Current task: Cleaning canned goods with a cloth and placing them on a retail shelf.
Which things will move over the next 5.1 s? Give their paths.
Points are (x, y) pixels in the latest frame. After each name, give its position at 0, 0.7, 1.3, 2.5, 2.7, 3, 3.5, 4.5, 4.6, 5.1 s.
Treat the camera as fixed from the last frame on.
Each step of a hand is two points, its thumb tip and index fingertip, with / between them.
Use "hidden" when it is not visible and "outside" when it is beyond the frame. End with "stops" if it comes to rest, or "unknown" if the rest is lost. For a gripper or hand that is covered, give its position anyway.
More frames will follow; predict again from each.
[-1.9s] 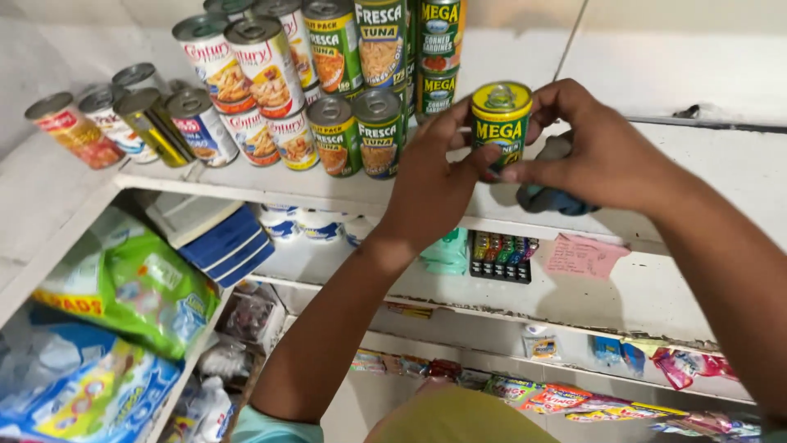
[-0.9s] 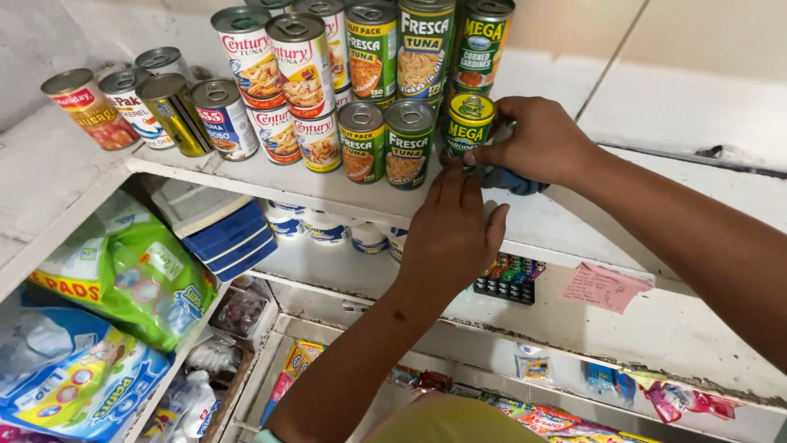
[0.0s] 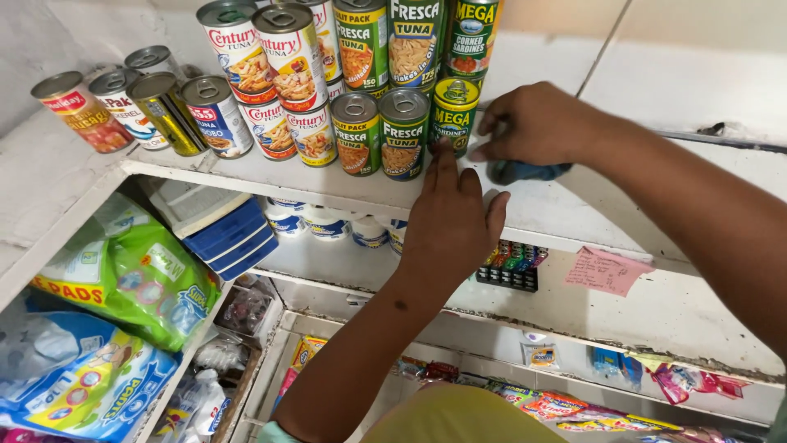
green and yellow Mega sardines can: (453, 117) (448, 113) (448, 113) (466, 110) (465, 112) (478, 124) (478, 124) hidden hidden hidden
blue and grey striped cloth: (526, 170) (560, 173) (544, 174) (514, 169) (516, 170) (555, 177) (499, 268) outside outside outside
left hand: (503, 196)/(465, 175) (500, 192)/(461, 169) (497, 190)/(460, 175) (510, 191)/(484, 186) (510, 191)/(483, 186) (510, 194)/(482, 174) (507, 326)/(478, 264) outside outside outside
right hand: (477, 158)/(488, 134) (524, 162)/(535, 131) (489, 162)/(486, 132) (450, 152)/(470, 131) (452, 156)/(470, 128) (497, 151)/(532, 129) (466, 225)/(472, 229) outside outside outside

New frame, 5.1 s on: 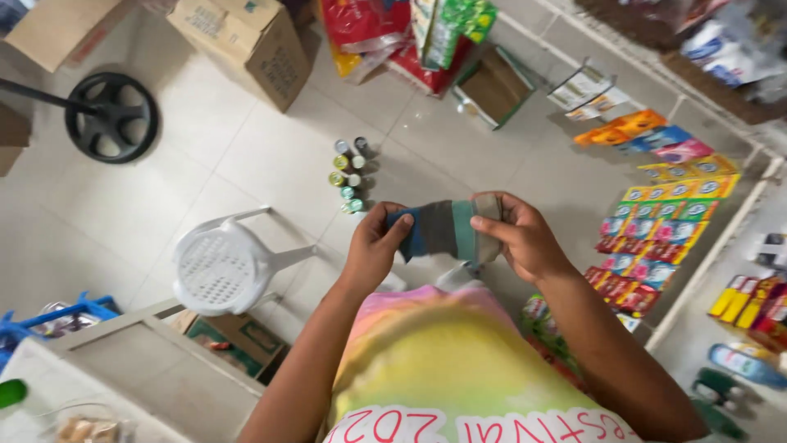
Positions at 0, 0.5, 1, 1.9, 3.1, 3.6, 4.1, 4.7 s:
blue and grey striped cloth: (445, 229) (357, 170) (448, 204) (495, 295) (379, 198) (301, 172) (270, 160) (309, 199)
left hand: (410, 219)/(412, 219) (346, 178)/(357, 160) (428, 206)/(444, 194) (494, 313)/(496, 287) (380, 214)/(370, 198) (293, 215)/(276, 177) (262, 163)/(263, 152) (297, 195)/(297, 185)
right hand: (478, 219)/(473, 201) (358, 198)/(370, 160) (445, 217)/(484, 186) (500, 313)/(514, 299) (419, 220)/(436, 205) (323, 168)/(315, 164) (283, 156)/(278, 145) (313, 202)/(324, 198)

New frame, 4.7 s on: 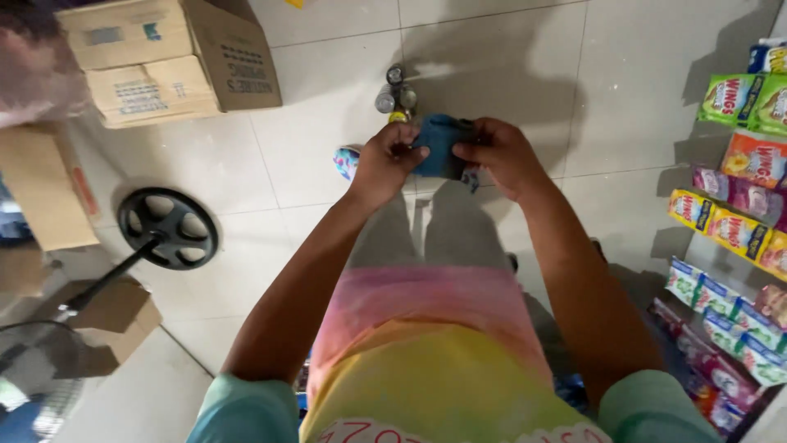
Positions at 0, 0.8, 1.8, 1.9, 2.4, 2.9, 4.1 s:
blue and grey striped cloth: (444, 146) (476, 163) (478, 151) (464, 172) (389, 267) (347, 285) (378, 295)
green and yellow Mega sardines can: hidden hidden (425, 208) (409, 212) (320, 272) (342, 268) (367, 278)
left hand: (426, 152)/(417, 140) (430, 179)/(417, 168) (425, 219)/(427, 194) (404, 235)/(410, 207) (301, 269)/(321, 242) (329, 264)/(346, 244) (354, 269)/(373, 248)
right hand: (458, 146)/(461, 134) (477, 169)/(486, 164) (480, 154)/(486, 139) (467, 177)/(472, 159) (394, 268)/(401, 249) (350, 310)/(362, 283) (369, 292)/(378, 285)

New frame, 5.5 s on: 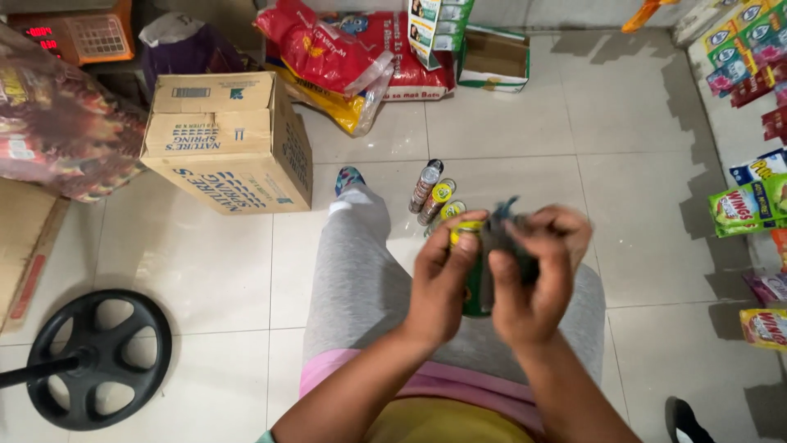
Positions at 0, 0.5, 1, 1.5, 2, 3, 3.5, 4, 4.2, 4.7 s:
blue and grey striped cloth: (508, 250) (524, 268) (482, 296) (501, 282) (522, 273) (540, 270) (544, 271) (533, 277) (511, 282) (532, 270)
green and yellow Mega sardines can: (475, 267) (492, 271) (459, 253) (465, 260) (484, 278) (502, 290) (503, 291) (495, 287) (479, 268) (494, 279)
left hand: (467, 238)/(483, 217) (484, 267)/(497, 217) (408, 220)/(466, 217) (464, 247)/(479, 227) (470, 250)/(497, 235) (484, 248)/(513, 249) (482, 250)/(510, 249) (475, 248)/(506, 247) (457, 234)/(492, 234) (471, 239)/(505, 243)
right hand: (489, 256)/(508, 234) (495, 293)/(546, 242) (470, 310)/(486, 271) (481, 298)/(505, 273) (494, 281)/(524, 262) (530, 271)/(546, 252) (526, 273)/(550, 254) (518, 273)/(538, 259) (492, 293)/(515, 282) (511, 278)/(535, 267)

